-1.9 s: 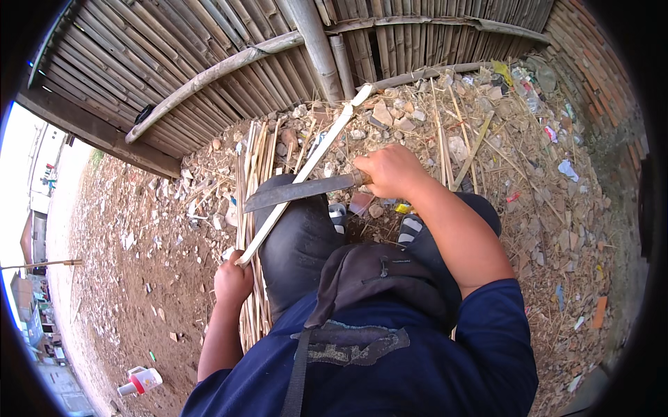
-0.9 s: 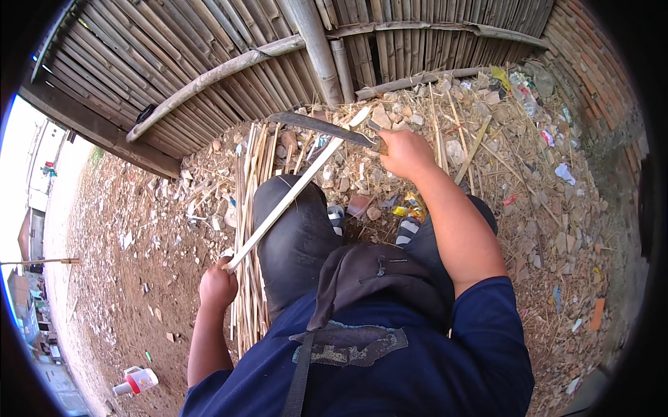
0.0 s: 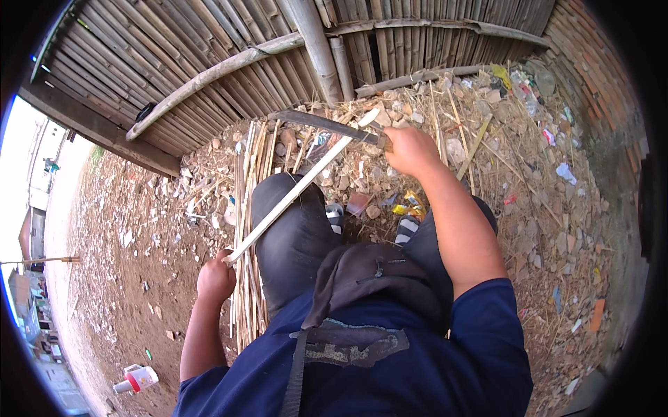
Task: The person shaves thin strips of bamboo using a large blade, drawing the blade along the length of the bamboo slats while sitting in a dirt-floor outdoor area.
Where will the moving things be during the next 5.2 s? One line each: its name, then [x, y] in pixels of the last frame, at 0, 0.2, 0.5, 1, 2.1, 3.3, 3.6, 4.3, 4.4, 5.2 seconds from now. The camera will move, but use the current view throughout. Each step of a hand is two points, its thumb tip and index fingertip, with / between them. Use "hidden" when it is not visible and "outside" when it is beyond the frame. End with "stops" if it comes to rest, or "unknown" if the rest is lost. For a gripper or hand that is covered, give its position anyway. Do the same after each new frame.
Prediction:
large dark machete: [332, 126] [341, 120] [342, 130] [338, 129] [340, 127] [332, 127] [340, 118] [332, 131] [334, 131] [294, 196]
left hand: [227, 266]/[230, 255] [227, 266]/[231, 254] [224, 272]/[226, 260] [227, 266]/[229, 257] [225, 268]/[227, 255] [224, 271]/[224, 258] [227, 272]/[227, 260] [217, 273]/[216, 258] [218, 274]/[218, 259] [218, 273]/[217, 268]
right hand: [394, 154]/[391, 140] [387, 158]/[386, 147] [381, 166]/[380, 159] [391, 158]/[386, 148] [403, 151]/[398, 142] [392, 151]/[391, 141] [378, 159]/[376, 147] [397, 150]/[394, 144] [397, 148]/[393, 142] [357, 175]/[355, 171]

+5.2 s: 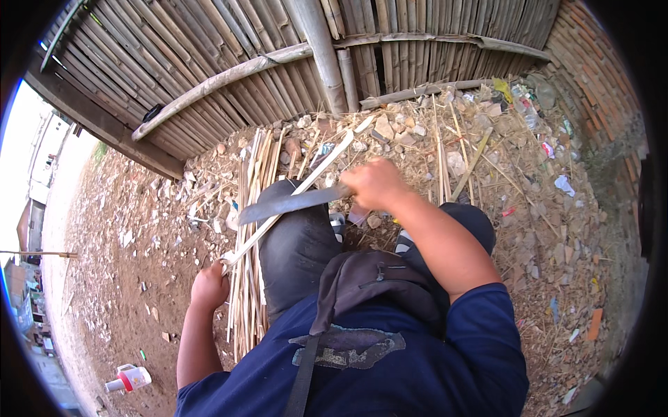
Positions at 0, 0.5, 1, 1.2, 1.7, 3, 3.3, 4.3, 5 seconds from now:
large dark machete: [297, 202] [343, 134] [312, 189] [343, 134] [330, 153] [347, 132] [345, 130] [344, 138] [336, 148]
left hand: [220, 277]/[219, 271] [216, 276]/[216, 270] [216, 278]/[218, 270] [215, 272]/[218, 262] [217, 273]/[218, 265] [219, 276]/[221, 262] [228, 275]/[224, 264] [225, 267]/[221, 255] [235, 263]/[225, 247]
right hand: [360, 184]/[357, 180] [382, 171]/[381, 160] [377, 177]/[370, 167] [397, 159]/[393, 147] [378, 176]/[375, 171] [397, 159]/[395, 145] [396, 159]/[394, 142] [399, 162]/[396, 151] [390, 169]/[388, 157]

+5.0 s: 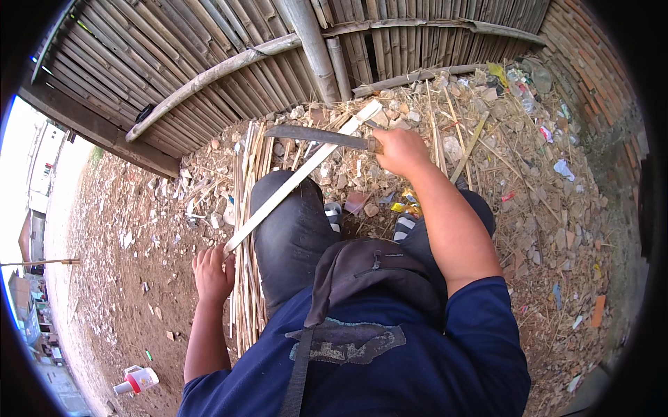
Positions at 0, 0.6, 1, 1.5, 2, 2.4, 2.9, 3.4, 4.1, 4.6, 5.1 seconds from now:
large dark machete: [326, 137] [305, 171] [325, 136] [293, 186] [343, 96] [358, 116] [285, 178] [291, 174] [312, 120] [375, 103] [278, 164]
long pale bamboo slat: [302, 174] [297, 172] [290, 183] [295, 188] [268, 193] [278, 192] [284, 188] [286, 187] [272, 200] [274, 195] [284, 185]
left hand: [231, 258]/[220, 243] [240, 249]/[226, 254] [223, 260]/[215, 264] [222, 264]/[218, 267] [210, 280]/[207, 285] [213, 278]/[209, 281] [218, 270]/[214, 276] [221, 273]/[217, 278] [219, 278]/[216, 283] [217, 285]/[214, 286] [223, 275]/[219, 278]
right hand: [382, 155]/[379, 143] [366, 170]/[363, 163] [388, 154]/[383, 145] [361, 172]/[354, 168] [387, 140]/[384, 132] [388, 146]/[382, 138] [354, 174]/[348, 165] [355, 174]/[353, 168] [370, 152]/[369, 147] [405, 140]/[407, 133] [345, 173]/[340, 163]

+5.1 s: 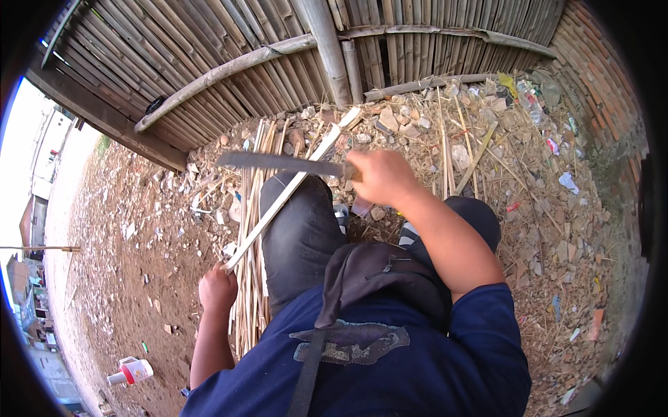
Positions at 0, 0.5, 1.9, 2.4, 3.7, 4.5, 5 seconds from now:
large dark machete: [291, 164] [359, 93] [362, 91] [340, 135] [338, 149] [337, 126] [366, 115]
right hand: [357, 176]/[353, 166] [395, 145]/[396, 138] [392, 146]/[394, 141] [388, 163]/[386, 151] [374, 167]/[371, 159] [390, 155]/[386, 144] [402, 149]/[400, 142]

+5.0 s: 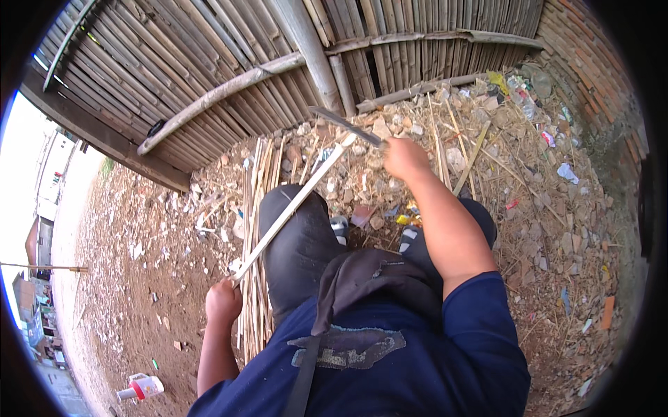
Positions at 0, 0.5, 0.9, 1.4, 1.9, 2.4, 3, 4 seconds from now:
large dark machete: [352, 127] [288, 176] [320, 138] [334, 145] [301, 174] [318, 148] [358, 99] [328, 136]
long pale bamboo slat: [295, 203] [293, 196] [291, 198] [306, 203] [301, 196] [297, 195] [296, 201] [302, 191]
left hand: [234, 284]/[231, 289] [235, 287]/[231, 290] [230, 285]/[226, 289] [238, 285]/[234, 287] [241, 286]/[236, 289] [237, 286]/[234, 290] [243, 290]/[238, 296] [246, 279]/[243, 281]
right hand: [389, 157]/[387, 150] [348, 185]/[346, 174] [371, 167]/[371, 157] [377, 167]/[372, 158] [359, 184]/[354, 177] [374, 170]/[372, 162] [390, 147]/[391, 139] [382, 164]/[376, 148]

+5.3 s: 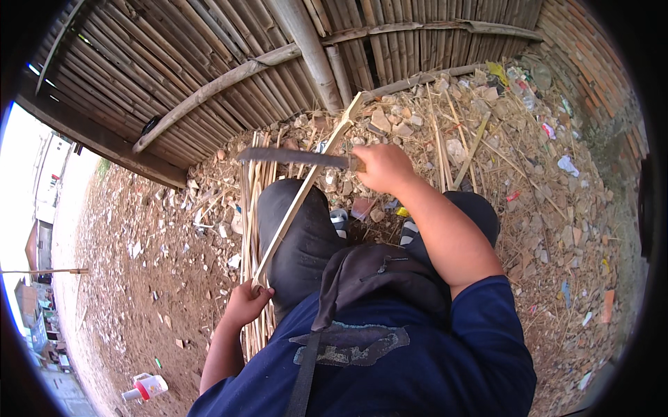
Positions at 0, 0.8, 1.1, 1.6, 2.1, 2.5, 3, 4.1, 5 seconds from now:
large dark machete: [302, 157] [295, 178] [331, 124] [313, 144] [295, 193] [326, 123] [331, 123] [343, 118] [338, 124]
left hand: [270, 292]/[260, 296] [253, 274]/[265, 297] [249, 274]/[255, 295] [247, 281]/[257, 303] [249, 275]/[259, 297] [250, 276]/[257, 300] [250, 275]/[257, 297] [251, 280]/[260, 302] [252, 274]/[260, 296]
right hand: [363, 171]/[356, 157] [356, 175]/[354, 168] [380, 152]/[379, 140] [368, 162]/[366, 151] [352, 176]/[350, 174] [379, 154]/[376, 142] [381, 151]/[381, 142] [382, 147]/[379, 141] [385, 150]/[387, 143]

